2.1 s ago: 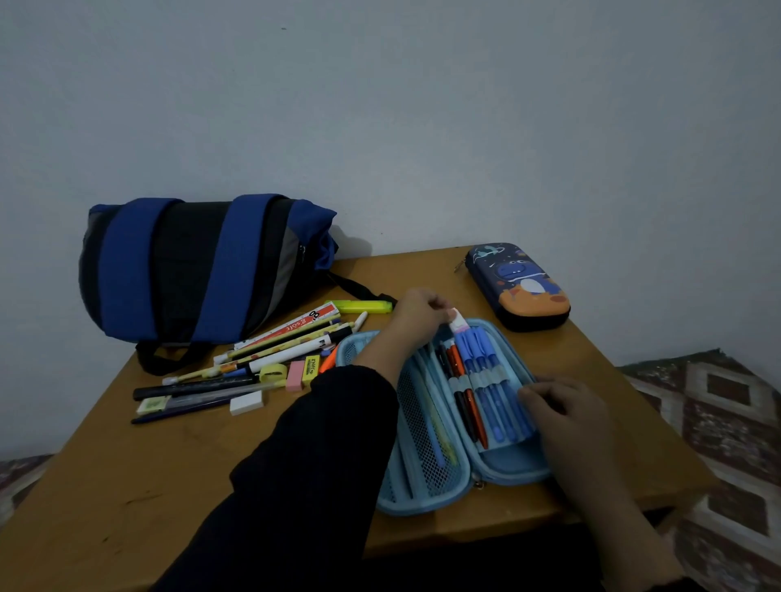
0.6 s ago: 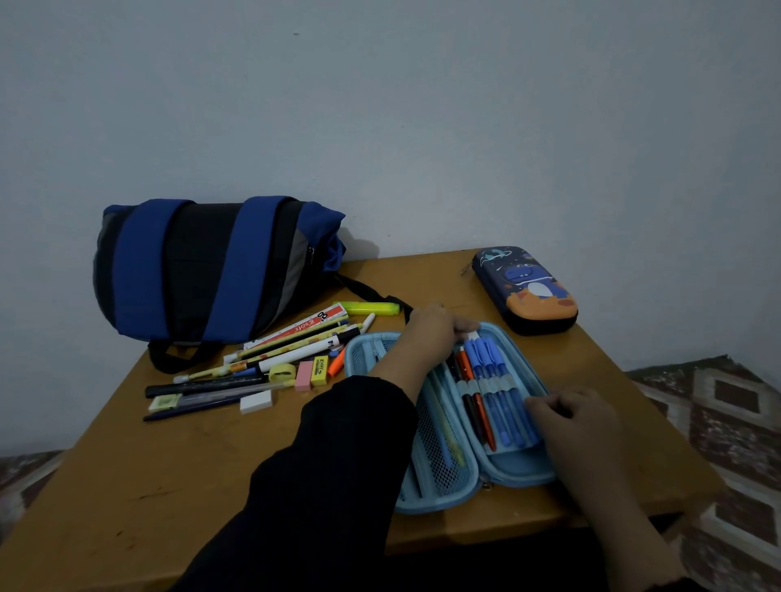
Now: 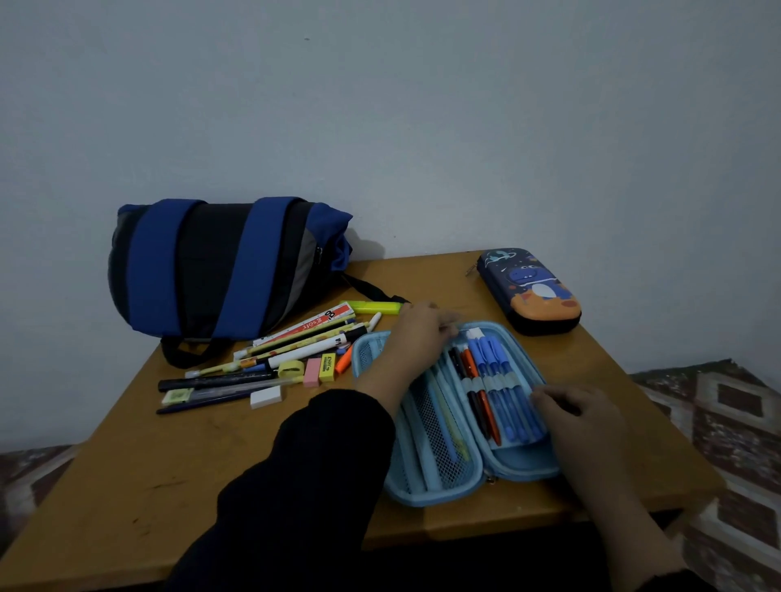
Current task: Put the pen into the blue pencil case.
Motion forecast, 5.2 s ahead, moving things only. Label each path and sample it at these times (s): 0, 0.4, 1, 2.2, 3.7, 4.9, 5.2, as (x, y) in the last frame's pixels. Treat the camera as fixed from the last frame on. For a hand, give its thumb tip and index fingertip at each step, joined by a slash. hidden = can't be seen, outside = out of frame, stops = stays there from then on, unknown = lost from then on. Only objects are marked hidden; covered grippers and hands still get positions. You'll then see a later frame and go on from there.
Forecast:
yellow patterned pencil: hidden hidden hidden hidden (318, 369) (404, 430) (411, 421)
left hand: (452, 326)/(456, 312) (349, 333)/(356, 317) (291, 364)/(296, 347) (308, 361)/(295, 340) (316, 355)/(327, 343) (400, 413)/(403, 411) (422, 423)/(406, 411)
right hand: (535, 391)/(531, 389) (539, 385)/(531, 389) (539, 385)/(529, 392) (553, 393)/(535, 381) (403, 414)/(425, 416) (419, 406)/(433, 425) (419, 407)/(440, 432)

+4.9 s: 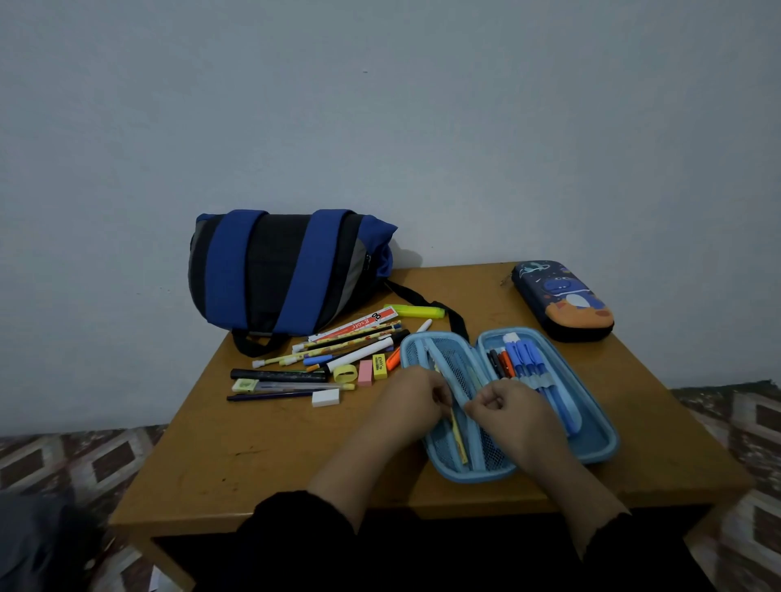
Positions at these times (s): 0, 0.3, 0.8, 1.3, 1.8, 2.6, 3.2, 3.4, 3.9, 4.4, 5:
yellow pencil with white cap: hidden hidden hidden hidden hidden (354, 332) (394, 384) (426, 416) (455, 418) (447, 403) (446, 403)
red and white ruler: (355, 325) (355, 325) (355, 325) (355, 325) (360, 320) (375, 331) stops
left hand: (447, 403)/(450, 401) (467, 412)/(452, 402) (457, 402)/(452, 397) (338, 340)/(347, 330) (327, 342)/(335, 336) (340, 332)/(342, 331) (399, 381)/(403, 370) (434, 414)/(436, 411) (451, 389)/(452, 395) (477, 437)/(453, 416) (477, 450)/(453, 413)

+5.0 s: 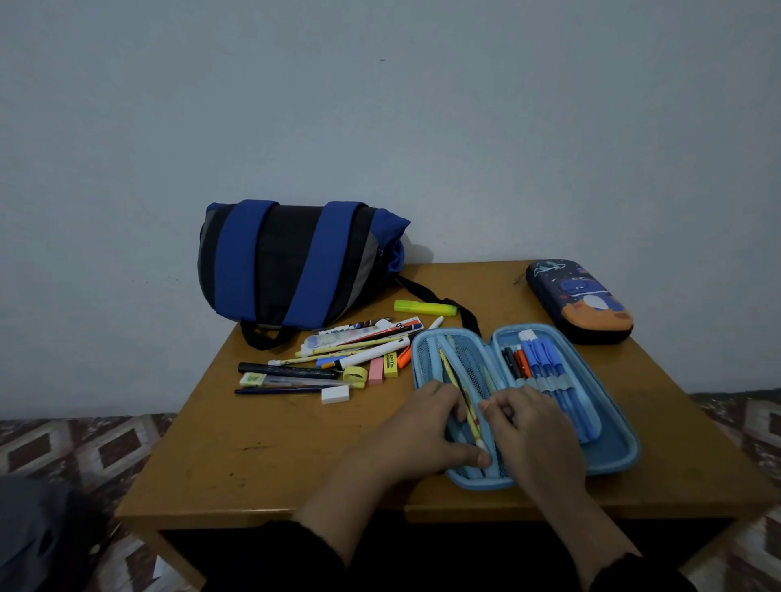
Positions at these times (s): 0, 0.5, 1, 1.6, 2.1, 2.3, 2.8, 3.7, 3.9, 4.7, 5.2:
yellow pencil sharpener: (355, 376) (355, 376) (355, 376) (355, 376) (355, 376) (360, 374) (456, 406) (452, 401) (453, 402) (445, 387) (434, 369)
left hand: (492, 454)/(467, 415) (485, 447)/(474, 411) (486, 446)/(476, 411) (485, 447)/(469, 446) (354, 370)/(351, 347) (351, 364)/(349, 348) (450, 407)/(456, 392) (442, 370)/(431, 381) (441, 370)/(427, 377) (433, 367)/(425, 387) (432, 367)/(426, 384)
right hand: (482, 401)/(491, 418) (484, 400)/(492, 417) (485, 399)/(491, 414) (475, 419)/(484, 406) (480, 409)/(481, 401) (479, 409)/(480, 401) (479, 407)/(483, 396) (460, 420)/(459, 405) (461, 415)/(456, 392) (447, 385)/(446, 376) (441, 359)/(433, 347)

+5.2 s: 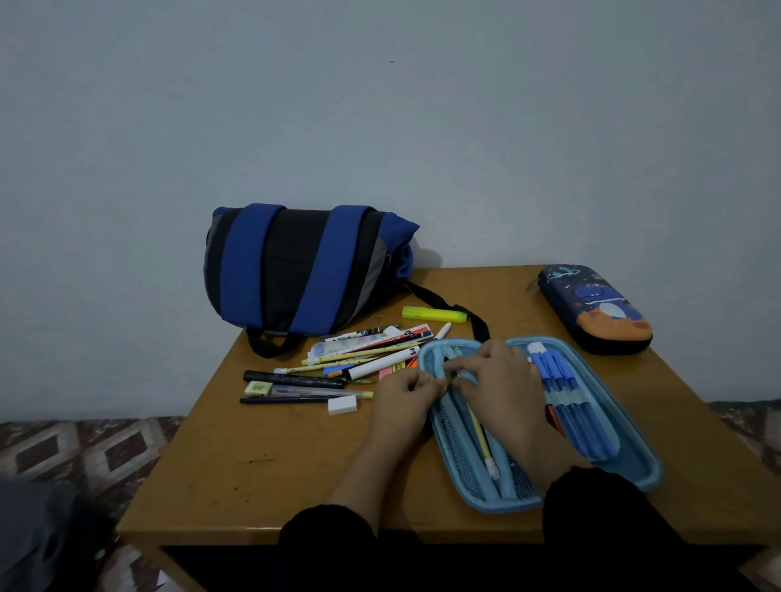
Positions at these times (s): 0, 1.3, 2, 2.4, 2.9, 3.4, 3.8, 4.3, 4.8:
white rectangular eraser: (342, 404) (342, 404) (354, 401) (419, 385) (441, 390) (460, 394) (453, 397) (453, 396) hidden
left hand: (443, 378)/(437, 396) (418, 373)/(423, 390) (347, 393)/(346, 377) (426, 378)/(421, 375) (455, 387)/(458, 385) (430, 393)/(441, 384) (428, 395)/(431, 396) (383, 388)/(385, 383) (372, 382)/(376, 362)
right hand: (452, 371)/(444, 357) (467, 384)/(461, 373) (475, 380)/(470, 372) (478, 380)/(472, 369) (463, 391)/(459, 386) (459, 395)/(454, 374) (453, 391)/(444, 371) (455, 395)/(446, 380) (430, 365)/(425, 352)

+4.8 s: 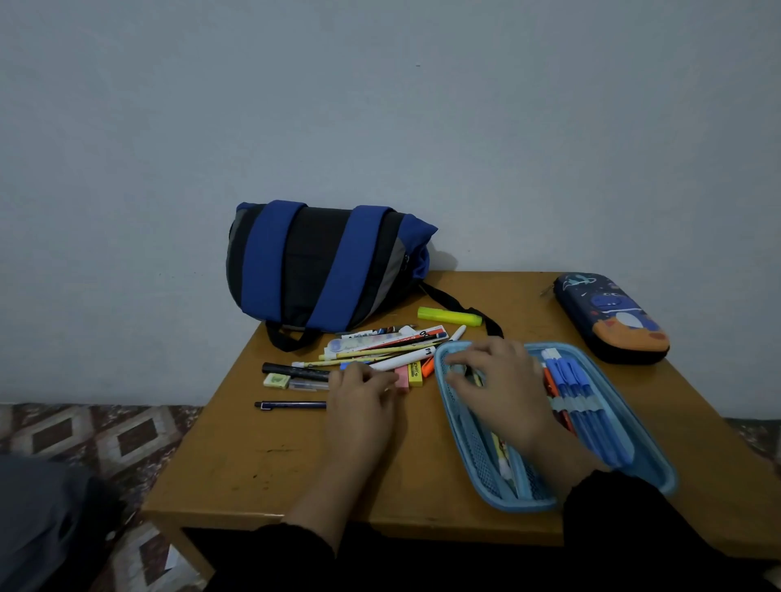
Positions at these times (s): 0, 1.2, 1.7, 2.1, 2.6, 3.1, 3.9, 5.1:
yellow labelled eraser: (415, 373) (431, 379) (487, 411) (474, 424) (466, 409) hidden hidden hidden
left hand: (389, 379)/(393, 360) (403, 385)/(400, 364) (478, 398)/(463, 409) (460, 413)/(460, 428) (464, 402)/(465, 420) (457, 399)/(464, 386) (450, 399)/(462, 386) (394, 365)/(396, 351)
right hand: (447, 365)/(442, 352) (428, 395)/(428, 366) (484, 426)/(480, 389) (475, 436)/(462, 396) (464, 410)/(458, 387) (469, 404)/(460, 384) (472, 419)/(483, 442) (477, 412)/(475, 410)

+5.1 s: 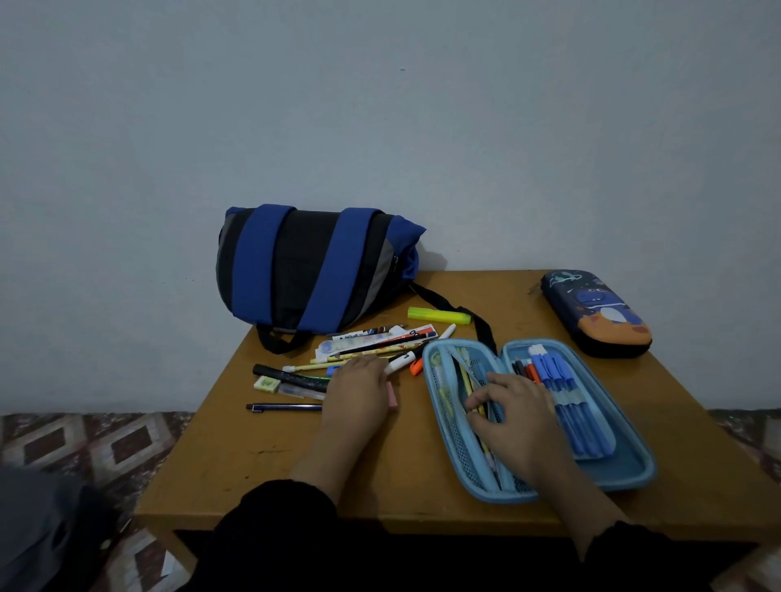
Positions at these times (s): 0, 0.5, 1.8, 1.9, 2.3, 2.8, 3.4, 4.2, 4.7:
red and white ruler: (397, 338) (397, 338) (407, 333) (403, 330) (400, 340) (399, 324) (465, 414) (480, 413) (487, 414)
left hand: (383, 364)/(386, 350) (354, 353)/(363, 328) (389, 341)/(384, 347) (387, 338)/(384, 341) (384, 337)/(385, 342) (388, 318)/(390, 325) (458, 408)/(452, 402) (469, 391)/(471, 387) (488, 435)/(485, 405)
right hand: (465, 408)/(463, 405) (467, 404)/(465, 406) (469, 404)/(466, 406) (469, 405)/(466, 407) (481, 407)/(474, 397) (487, 400)/(484, 390) (485, 396)/(487, 386) stops

